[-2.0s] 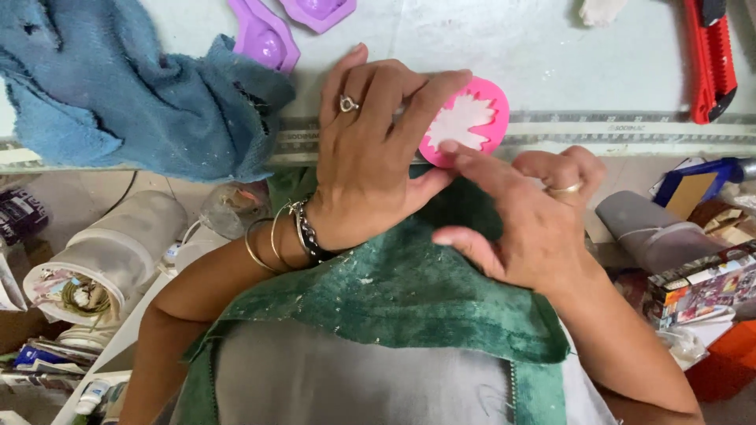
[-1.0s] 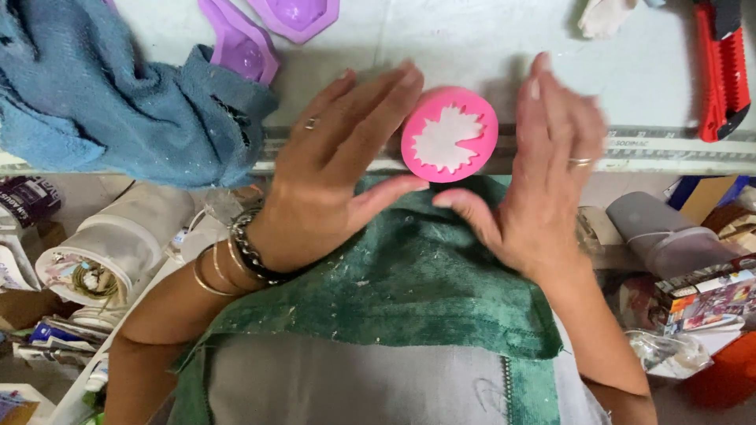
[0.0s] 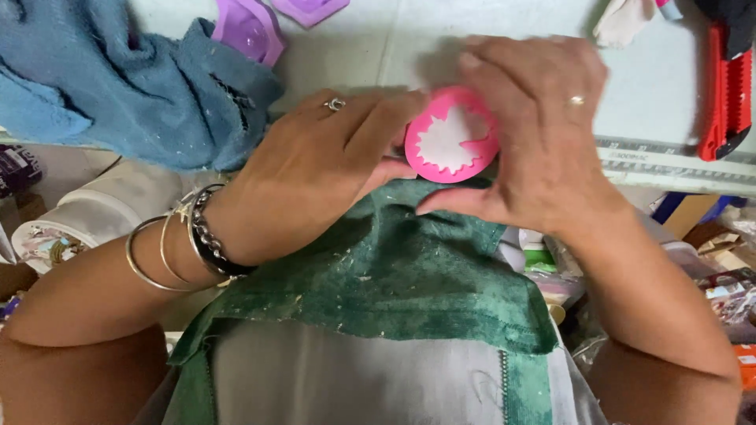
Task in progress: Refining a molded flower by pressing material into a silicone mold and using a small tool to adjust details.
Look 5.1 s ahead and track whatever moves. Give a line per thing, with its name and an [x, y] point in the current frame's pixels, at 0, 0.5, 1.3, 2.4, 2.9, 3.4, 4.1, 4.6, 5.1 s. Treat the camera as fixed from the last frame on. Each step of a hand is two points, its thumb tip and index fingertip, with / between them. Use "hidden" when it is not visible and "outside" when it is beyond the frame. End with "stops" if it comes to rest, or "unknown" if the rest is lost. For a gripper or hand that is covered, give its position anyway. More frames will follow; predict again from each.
round pink silicone mold with white clay: [452, 135] [418, 149] [460, 132] [456, 137] [460, 141] [458, 138] [446, 155] [437, 133] [435, 136]
left hand: [412, 182]/[424, 98] [370, 183]/[357, 144] [481, 139]/[473, 62] [435, 141]/[446, 54] [468, 170]/[457, 60] [464, 164]/[458, 67] [433, 191]/[433, 91] [446, 177]/[411, 79] [442, 180]/[406, 69]
right hand: [422, 221]/[465, 69] [390, 157]/[409, 124] [427, 230]/[475, 179] [408, 231]/[435, 157] [435, 249]/[473, 195] [428, 235]/[474, 184] [456, 220]/[516, 194] [409, 231]/[450, 160] [408, 223]/[438, 154]

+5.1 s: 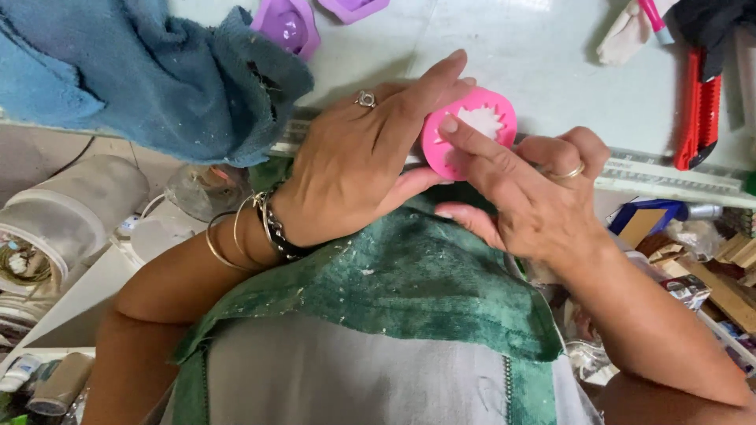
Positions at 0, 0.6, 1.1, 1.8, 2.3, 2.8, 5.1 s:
round pink silicone mold with white clay: [470, 132] [479, 133] [481, 137] [496, 142] [500, 127] [498, 142] [490, 155]
left hand: [464, 177]/[454, 67] [472, 171]/[469, 78] [476, 170]/[468, 76] [483, 166]/[490, 73] [501, 173]/[478, 58] [499, 174]/[474, 65] unknown
right hand: [432, 218]/[461, 152] [436, 233]/[483, 178] [470, 236]/[503, 196] [432, 233]/[483, 134] [525, 226]/[563, 183] [459, 242]/[495, 165] [572, 144]/[573, 140]

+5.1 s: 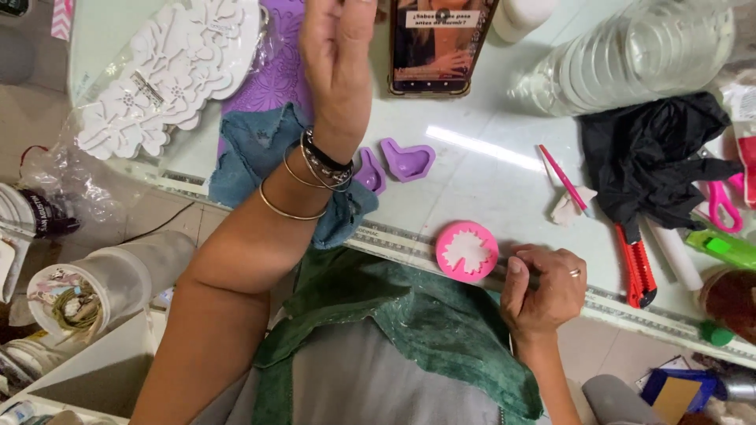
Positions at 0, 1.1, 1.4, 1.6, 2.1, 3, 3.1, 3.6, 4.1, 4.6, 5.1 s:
smartphone: [437, 38] [468, 47] [491, 50] [479, 59] [483, 62] [508, 55] [511, 55] [520, 58] stops
left hand: outside [408, 20]/[428, 47] [425, 49]/[472, 21] [433, 61]/[467, 36] [439, 58]/[462, 56] [443, 87]/[482, 38] [449, 107]/[486, 36] [460, 105]/[489, 38] stops
right hand: [520, 259]/[524, 259] [532, 93]/[516, 35] [541, 95]/[541, 41] [516, 104]/[523, 61] [510, 104]/[514, 59] [557, 114]/[560, 49] [540, 126]/[557, 48] [497, 126]/[565, 58] [528, 123]/[567, 59] [516, 126]/[565, 59] [493, 133]/[561, 62]

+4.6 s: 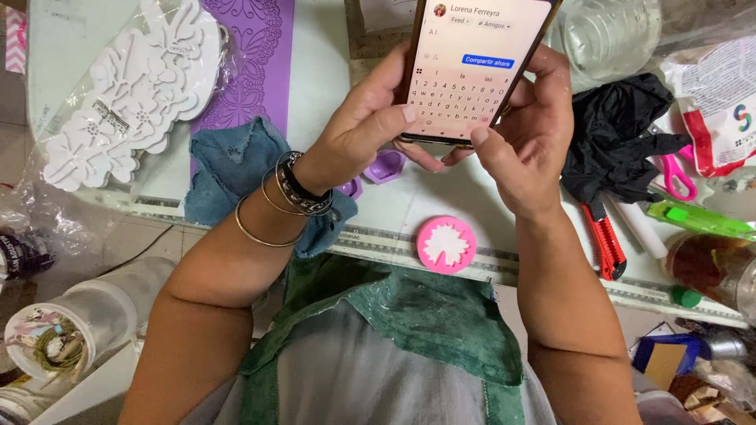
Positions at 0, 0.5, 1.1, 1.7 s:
smartphone: [472, 60] [472, 60] [476, 65] [491, 71]
left hand: [419, 110]/[440, 39] [420, 110]/[438, 40] [430, 124]/[450, 59] [436, 125]/[458, 61]
right hand: [474, 123]/[511, 57] [453, 131]/[507, 60] [469, 113]/[512, 67] [465, 110]/[520, 75]

